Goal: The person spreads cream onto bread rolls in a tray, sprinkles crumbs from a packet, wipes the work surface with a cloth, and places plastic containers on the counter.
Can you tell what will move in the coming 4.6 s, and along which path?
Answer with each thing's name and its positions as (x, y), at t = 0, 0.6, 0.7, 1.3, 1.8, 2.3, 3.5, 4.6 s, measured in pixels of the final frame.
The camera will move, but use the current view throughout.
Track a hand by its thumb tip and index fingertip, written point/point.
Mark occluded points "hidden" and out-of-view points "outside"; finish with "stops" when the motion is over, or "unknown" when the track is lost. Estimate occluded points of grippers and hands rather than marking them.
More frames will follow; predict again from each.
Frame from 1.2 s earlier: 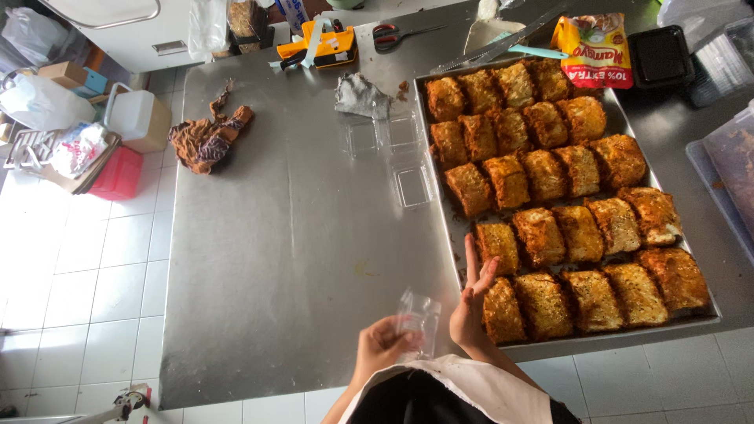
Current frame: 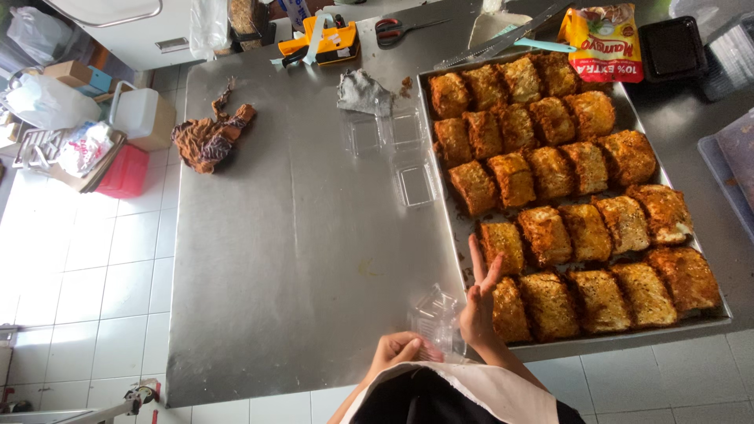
clear plastic container: (435, 320) (442, 324) (443, 328) (445, 325) (435, 301) (426, 295) (402, 290) (413, 336)
left hand: (419, 340)/(432, 352) (423, 338)/(426, 347) (425, 345)/(428, 351) (428, 349)/(431, 338) (416, 319)/(423, 313) (438, 321)/(435, 322) (419, 297)/(421, 291) (418, 349)/(412, 352)
right hand: (480, 287)/(500, 252) (475, 293)/(496, 246) (477, 295)/(495, 249) (482, 290)/(498, 248) (479, 296)/(511, 258) (465, 292)/(489, 258) (464, 293)/(495, 254) (476, 285)/(503, 247)

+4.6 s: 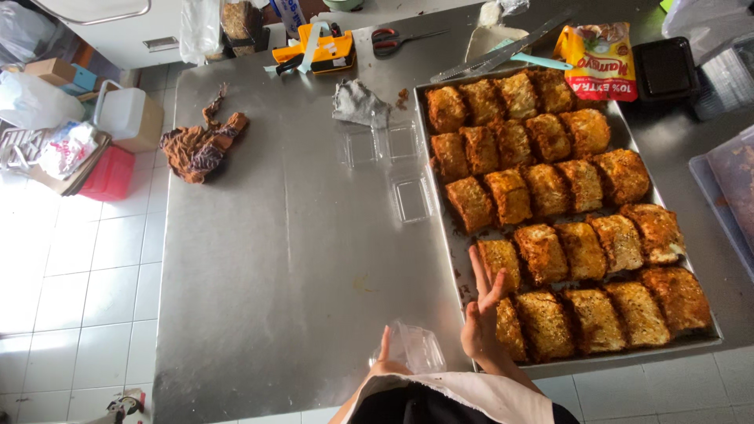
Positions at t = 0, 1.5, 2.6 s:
clear plastic container: (409, 350) (381, 257) (382, 289)
left hand: (414, 362)/(408, 366) (385, 270)/(384, 258) (379, 327)/(384, 311)
right hand: (476, 304)/(503, 266) (496, 292)/(522, 255) (489, 296)/(518, 260)

